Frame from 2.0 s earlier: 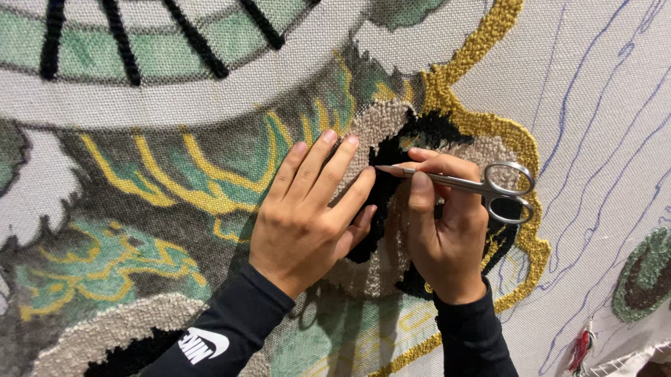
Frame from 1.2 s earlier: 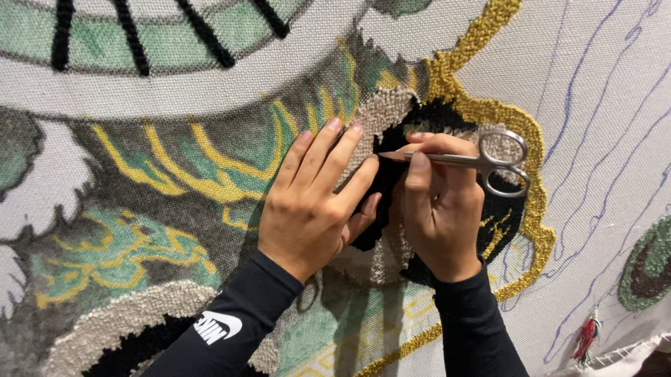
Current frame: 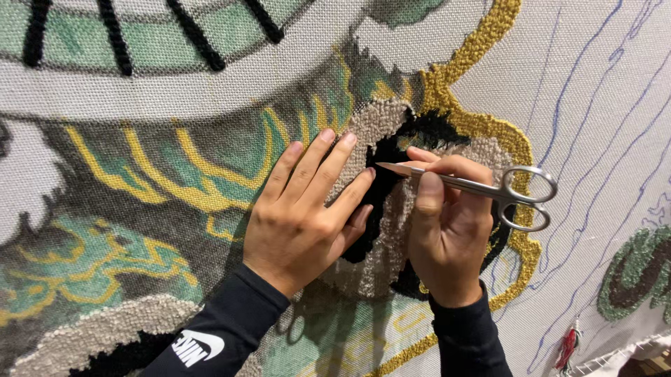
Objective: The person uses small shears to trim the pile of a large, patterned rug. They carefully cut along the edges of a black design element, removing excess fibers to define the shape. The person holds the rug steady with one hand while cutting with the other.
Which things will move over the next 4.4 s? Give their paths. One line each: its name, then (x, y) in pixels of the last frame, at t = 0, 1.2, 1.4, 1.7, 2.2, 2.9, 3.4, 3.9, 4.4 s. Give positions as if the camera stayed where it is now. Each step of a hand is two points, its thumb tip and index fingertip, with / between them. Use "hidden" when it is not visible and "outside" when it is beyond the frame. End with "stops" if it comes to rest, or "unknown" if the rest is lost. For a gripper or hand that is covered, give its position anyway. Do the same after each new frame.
small silver shears: (472, 186) (447, 190) (457, 190) (437, 189) (444, 191) (449, 199) (454, 201) (430, 200) (438, 198)
left hand: (366, 204)/(366, 172) (364, 204)/(364, 169) (364, 205)/(364, 172) (359, 207)/(368, 175) (358, 210)/(369, 185) (361, 213)/(366, 182) (359, 210)/(363, 179) stops
right hand: (424, 176)/(429, 168) (408, 185)/(412, 169) (415, 184)/(419, 169) (398, 184)/(404, 168) (407, 186)/(412, 169) (409, 189)/(416, 173) (413, 191)/(420, 178) (393, 193)/(398, 175) (400, 191)/(404, 175)

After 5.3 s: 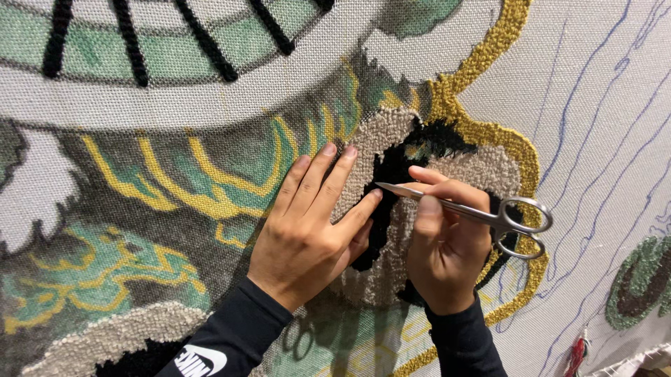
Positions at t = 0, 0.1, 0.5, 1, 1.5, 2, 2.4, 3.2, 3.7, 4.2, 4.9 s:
small silver shears: (470, 213) (459, 210) (473, 213) (468, 214) (465, 211) (469, 214) (461, 209) (456, 216) (449, 217) (462, 220) (450, 218)
right hand: (429, 199)/(436, 186) (419, 200)/(425, 185) (430, 202)/(438, 186) (429, 202)/(436, 187) (427, 198)/(432, 184) (428, 200)/(433, 186) (420, 197)/(424, 186) (418, 202)/(424, 187) (412, 205)/(419, 188) (421, 205)/(429, 192) (411, 205)/(418, 189)

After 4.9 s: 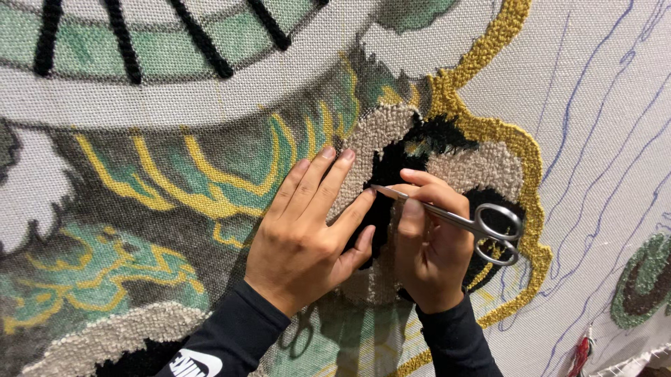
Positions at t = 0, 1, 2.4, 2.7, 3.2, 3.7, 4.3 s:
small silver shears: (451, 218) (455, 216) (447, 214) (460, 212) (454, 216) (467, 218) (467, 219)
left hand: (369, 227)/(367, 190) (367, 237)/(369, 196) (370, 234)/(365, 189) (366, 233)/(362, 191) (367, 234)/(365, 190) (363, 241)/(350, 176) (362, 238)/(351, 174)

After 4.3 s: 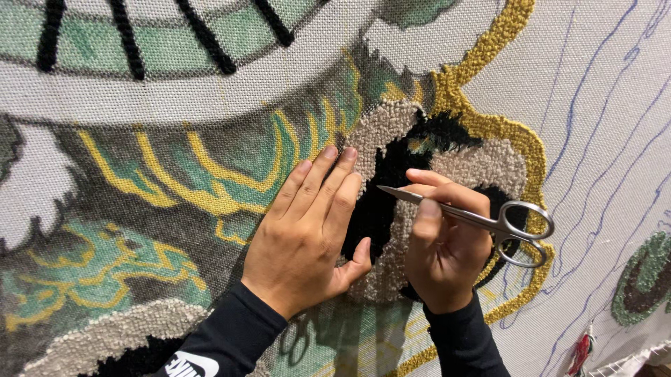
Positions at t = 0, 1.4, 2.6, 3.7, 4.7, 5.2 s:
small silver shears: (472, 218) (449, 218) (429, 212) (450, 216) (463, 215) (510, 185)
left hand: (363, 236)/(352, 171) (362, 235)/(359, 166) (360, 232)/(357, 164) (362, 235)/(359, 167) (365, 236)/(362, 166) (391, 230)/(364, 151)
right hand: (427, 203)/(435, 188) (409, 203)/(414, 189) (395, 200)/(394, 191) (413, 204)/(418, 190) (422, 203)/(427, 190) (483, 180)/(478, 175)

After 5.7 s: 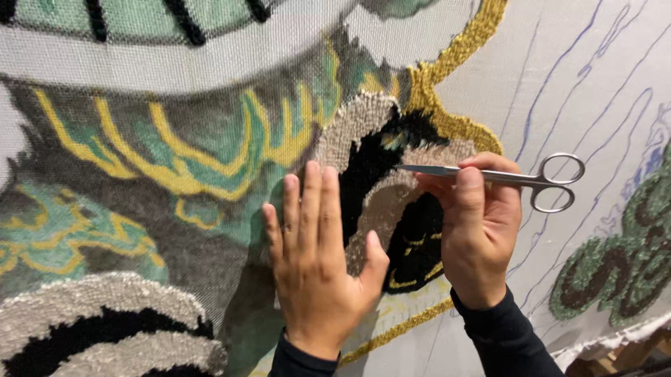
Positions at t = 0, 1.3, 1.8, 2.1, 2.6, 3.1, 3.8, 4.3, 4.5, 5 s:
small silver shears: (495, 177) (429, 190) (450, 185) (459, 190) (457, 187) (464, 195) (487, 195) (454, 199) (451, 204) (485, 212)
left hand: (370, 234)/(325, 168) (394, 255)/(362, 175) (398, 246)/(356, 172) (396, 247)/(361, 173) (393, 248)/(363, 175) (387, 244)/(362, 180) (386, 241)/(375, 184) (390, 247)/(374, 187) (386, 246)/(374, 183) (391, 236)/(376, 181)
right hand: (471, 174)/(466, 162) (386, 177)/(388, 162) (400, 172)/(407, 160) (409, 171)/(416, 163) (404, 167)/(412, 157) (416, 181)/(422, 171) (432, 175)/(440, 170) (405, 178)/(411, 172) (405, 180)/(408, 173) (438, 192)/(448, 183)

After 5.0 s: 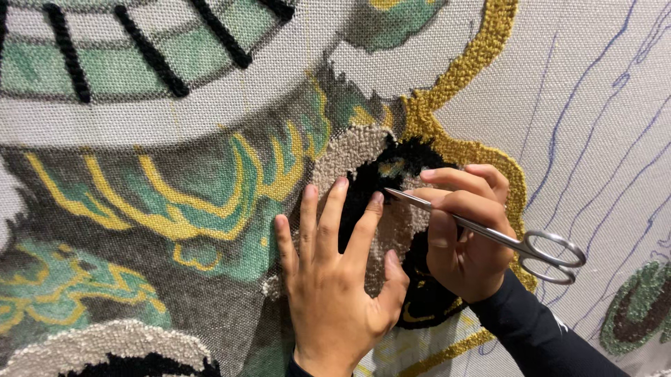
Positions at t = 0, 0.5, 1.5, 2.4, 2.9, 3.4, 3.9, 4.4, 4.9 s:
small silver shears: (486, 231) (471, 212) (461, 209) (448, 208) (457, 208) (470, 216) (476, 211) stops
left hand: (392, 255)/(375, 199) (396, 260)/(383, 196) (395, 266)/(380, 197) (396, 269)/(376, 195) (397, 269)/(372, 194) (395, 266)/(369, 191) (390, 261)/(365, 188) (389, 265)/(366, 192) (388, 266)/(365, 194)
right hand: (435, 210)/(445, 200) (420, 190)/(425, 185) (411, 192)/(416, 185) (404, 189)/(406, 184) (405, 185)/(408, 179) (416, 194)/(426, 187) (420, 188)/(422, 183) (426, 191)/(429, 186) (420, 189)/(427, 183)

